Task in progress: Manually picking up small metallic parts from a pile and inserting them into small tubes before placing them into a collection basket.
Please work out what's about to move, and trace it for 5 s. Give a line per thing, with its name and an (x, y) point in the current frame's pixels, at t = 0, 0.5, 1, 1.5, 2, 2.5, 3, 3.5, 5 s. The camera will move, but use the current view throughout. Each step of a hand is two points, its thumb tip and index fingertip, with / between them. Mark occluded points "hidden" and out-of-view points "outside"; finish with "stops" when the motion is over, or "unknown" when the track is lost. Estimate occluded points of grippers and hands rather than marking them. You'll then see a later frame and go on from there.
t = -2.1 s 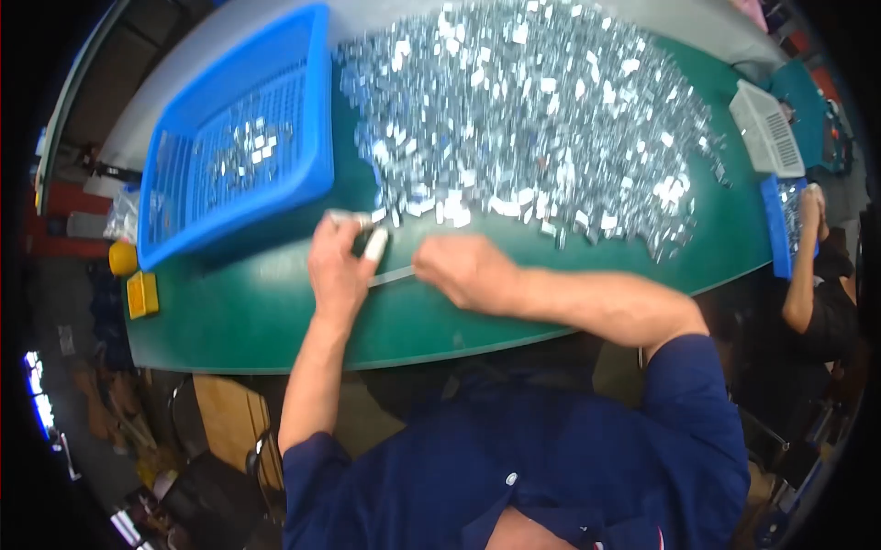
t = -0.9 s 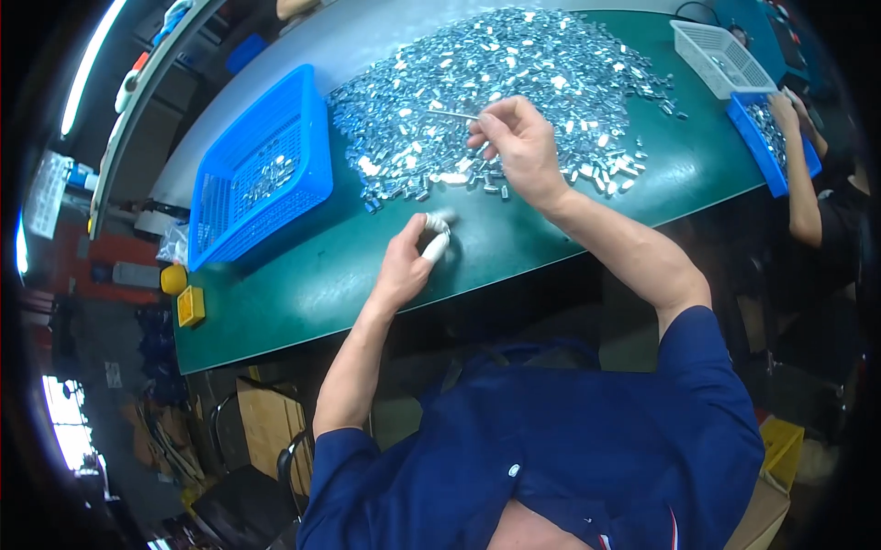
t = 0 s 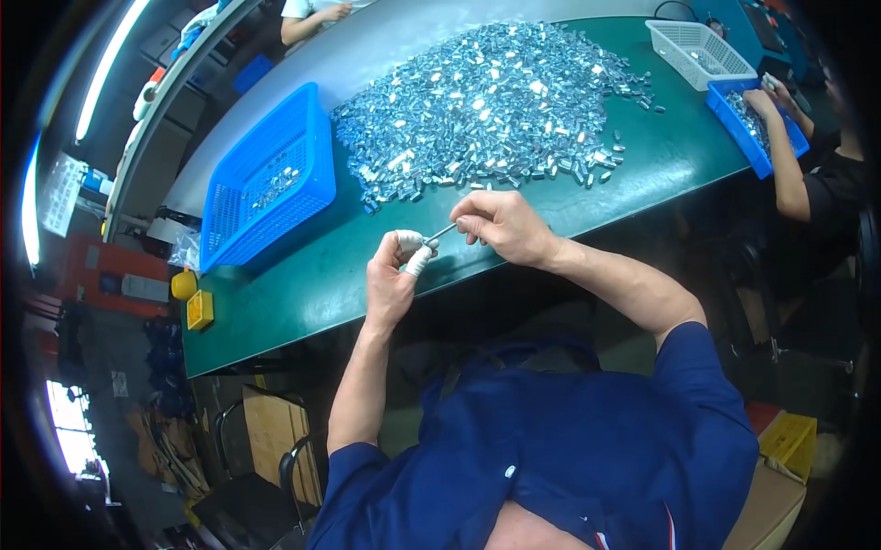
thin metal rod: (445, 230) (453, 227) (445, 224) (450, 221) (425, 224) (406, 229) stops
small silver metal tube: (429, 243) (441, 233) (434, 229) (440, 228) (419, 232) (400, 243) (395, 246) (397, 248) (393, 239)
left hand: (426, 250)/(420, 241) (444, 243)/(436, 233) (440, 234)/(438, 225) (442, 231)/(437, 224) (424, 239)/(423, 231) (408, 246)/(405, 238) (404, 247)/(405, 240) (405, 250)/(405, 243) (402, 241)/(403, 234)
right hand: (460, 223)/(453, 220) (460, 216)/(467, 230) (452, 219)/(458, 229) (456, 216)/(459, 221) (433, 217)/(440, 225) (414, 228)/(414, 227) (413, 238)/(418, 236) (413, 240)/(421, 237) (410, 239)/(415, 232)

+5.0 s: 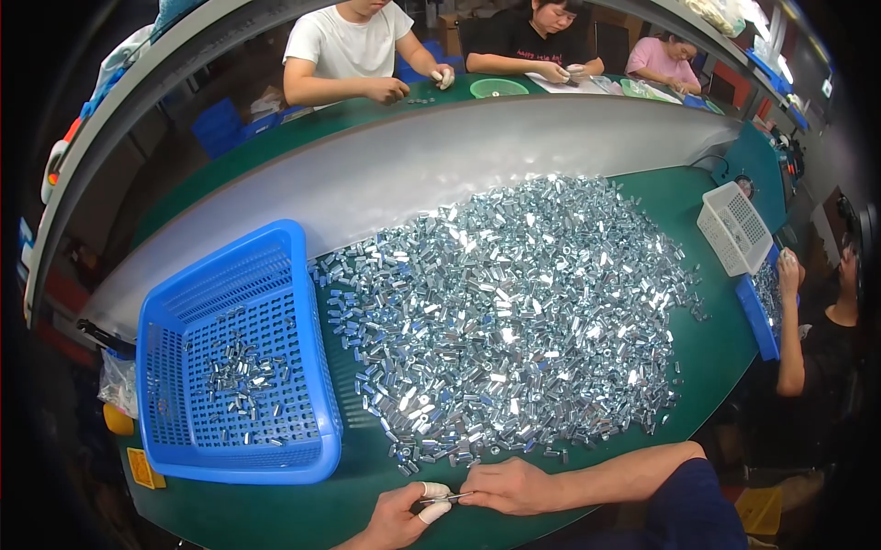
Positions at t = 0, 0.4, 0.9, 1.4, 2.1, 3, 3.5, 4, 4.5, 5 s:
thin metal rod: (456, 496) (453, 497) (449, 486) (438, 477) (430, 488) (440, 501) (443, 474) (449, 474) (453, 490) (455, 488)
small silver metal tube: (435, 499) (434, 501) (433, 484) (413, 476) (403, 493) hidden hidden hidden hidden hidden
small silver metal tube: hidden hidden hidden hidden hidden (390, 462) (385, 469) (420, 477) (435, 487) (432, 483)
left hand: (450, 504)/(446, 491) (446, 505)/(441, 492) (440, 490)/(439, 479) (425, 479)/(422, 466) (407, 491)/(402, 486) (391, 469)/(379, 458) (404, 471)/(385, 455) (421, 481)/(421, 466) (439, 494)/(435, 479) (437, 488)/(434, 476)
right hand: (464, 506)/(464, 493) (462, 509)/(464, 495) (460, 491)/(461, 485) (448, 478)/(457, 475) (443, 484)/(439, 476) (455, 493)/(458, 485) (464, 469)/(465, 467) (468, 469)/(470, 465) (462, 493)/(479, 487) (460, 492)/(464, 480)

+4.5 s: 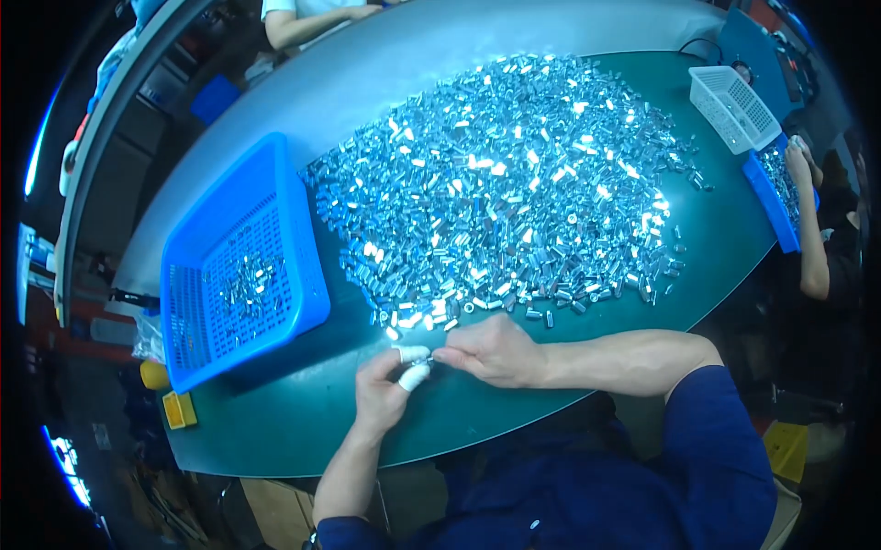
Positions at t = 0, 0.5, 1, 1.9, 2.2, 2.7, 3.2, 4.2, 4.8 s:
thin metal rod: (431, 357) (431, 353) (428, 352) (423, 352) (419, 359) (419, 355) (422, 355) (463, 317) (459, 331)
small silver metal tube: hidden hidden hidden hidden (380, 338) (378, 342) (386, 324) (435, 333) (433, 341)
left hand: (425, 369)/(421, 353) (422, 361)/(420, 349) (418, 362)/(414, 348) (289, 316)/(276, 297) (387, 350)/(382, 332) (384, 350)/(376, 341) (389, 331)/(380, 315) (433, 346)/(431, 328) (435, 353)/(434, 336)
right hand: (439, 359)/(460, 356) (436, 357)/(442, 346) (434, 354)/(446, 353) (438, 341)/(457, 343) (434, 351)/(451, 350) (436, 346)/(446, 346) (441, 342)/(443, 337) (481, 305)/(482, 304) (476, 322)/(479, 317)

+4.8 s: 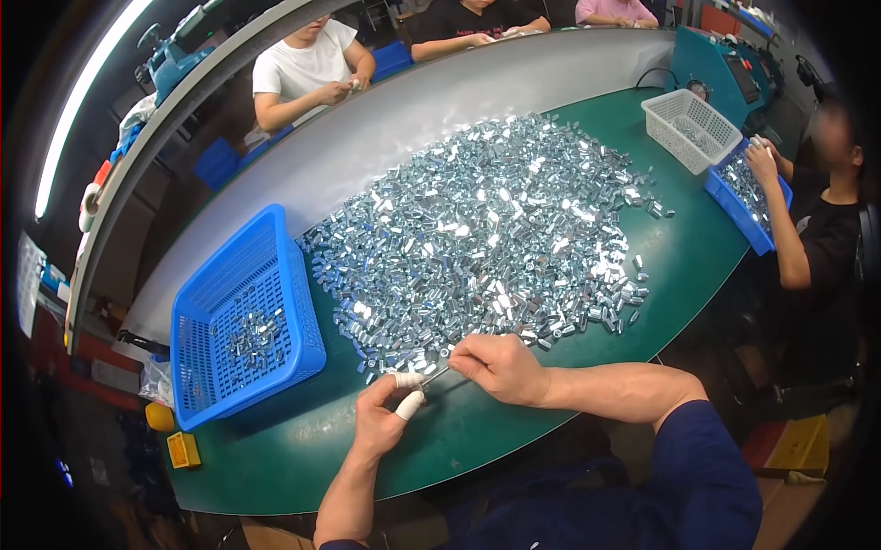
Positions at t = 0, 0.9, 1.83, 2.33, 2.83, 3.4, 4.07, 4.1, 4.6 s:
thin metal rod: (438, 374) (438, 392) (439, 367) (428, 395) (425, 391) (430, 401) (437, 414) stops
small silver metal tube: (418, 386) (427, 396) (379, 384) hidden hidden hidden hidden hidden hidden
small silver metal tube: hidden hidden hidden hidden (394, 398) (405, 410) (428, 418) (429, 416) (422, 413)
left hand: (420, 397)/(419, 382) (435, 404)/(432, 387) (381, 388)/(376, 377) (345, 377)/(340, 359) (392, 407)/(387, 395) (407, 418)/(399, 407) (432, 423)/(426, 414) (432, 422)/(426, 413) (425, 420)/(417, 411)
right hand: (452, 364)/(456, 361) (446, 389)/(458, 388) (453, 364)/(466, 375) (448, 385)/(466, 388) (445, 388)/(455, 385) (448, 400)/(455, 394) (448, 412)/(464, 404) (448, 411)/(463, 403) (447, 407)/(451, 398)

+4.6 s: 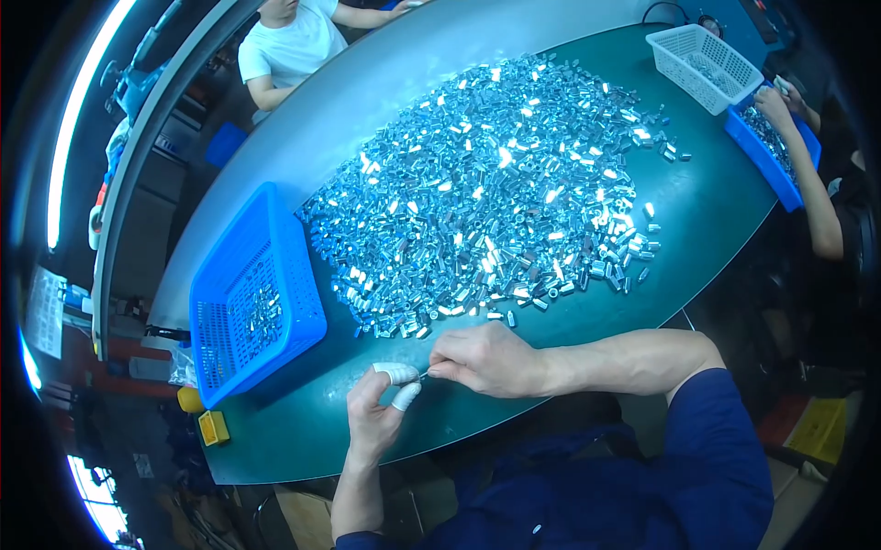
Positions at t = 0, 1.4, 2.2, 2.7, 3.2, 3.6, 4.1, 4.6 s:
thin metal rod: (424, 374) (424, 408) (427, 399) (429, 362) (431, 339) (435, 344) (434, 356) (434, 355)
small silver metal tube: hidden hidden (446, 319) (413, 346) (421, 354) (429, 356) stops
left hand: (418, 386)/(409, 377) (471, 361)/(481, 330) (443, 346)/(449, 325) (421, 352)/(408, 340) (419, 358)/(418, 351) (430, 362)/(432, 347) (440, 367)/(436, 352) (430, 363)/(428, 344)
right hand: (434, 374)/(439, 364) (439, 398)/(446, 387) (438, 394)/(447, 382) (439, 351)/(439, 346) (446, 328)/(441, 323) (443, 335)/(440, 331) (438, 350)/(456, 349) (438, 350)/(451, 348)

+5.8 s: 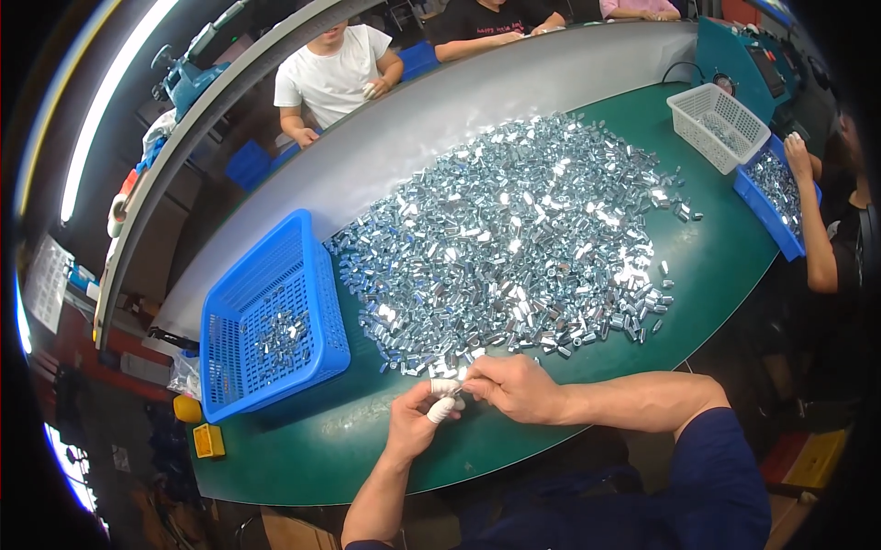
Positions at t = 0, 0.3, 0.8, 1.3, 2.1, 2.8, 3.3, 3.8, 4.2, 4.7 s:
thin metal rod: (461, 386) (460, 388) (457, 389) (458, 385) (451, 384) (450, 403) (451, 377) (459, 376) (455, 381) (459, 383)
small silver metal tube: hidden hidden hidden hidden hidden (385, 365) (426, 377) (437, 381) (437, 380) (450, 383)
left hand: (454, 402)/(454, 385) (454, 400)/(453, 383) (454, 397)/(449, 382) (451, 396)/(445, 381) (369, 374)/(364, 366) (387, 375)/(381, 359) (416, 385)/(411, 367) (436, 388)/(431, 376) (437, 386)/(432, 375) (451, 391)/(448, 380)
right hand: (465, 387)/(473, 385) (468, 383)/(475, 380) (464, 388)/(478, 387) (466, 384)/(473, 379) (470, 374)/(485, 379) (464, 394)/(487, 393) (470, 373)/(475, 368) (476, 369)/(484, 368) (470, 384)/(483, 383) (468, 386)/(479, 386)

